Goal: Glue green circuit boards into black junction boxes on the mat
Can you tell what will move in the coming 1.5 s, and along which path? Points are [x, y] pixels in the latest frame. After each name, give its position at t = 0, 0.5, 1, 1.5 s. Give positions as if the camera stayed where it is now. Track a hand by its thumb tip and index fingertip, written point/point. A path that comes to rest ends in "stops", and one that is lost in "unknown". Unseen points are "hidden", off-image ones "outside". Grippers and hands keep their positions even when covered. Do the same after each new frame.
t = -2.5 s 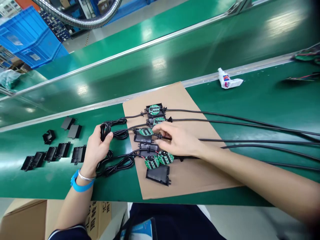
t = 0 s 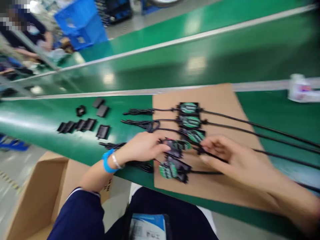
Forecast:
green circuit board with black cables: [181, 145] [175, 145] [189, 147] [187, 151]
black junction box: [173, 148] [172, 146] [184, 149] [186, 152]
left hand: [172, 149]/[169, 147] [156, 139]/[156, 139] [165, 138]/[164, 139] [166, 145]/[164, 147]
right hand: [208, 157]/[208, 153] [200, 153]/[194, 151] [215, 156]/[208, 153] [218, 156]/[204, 150]

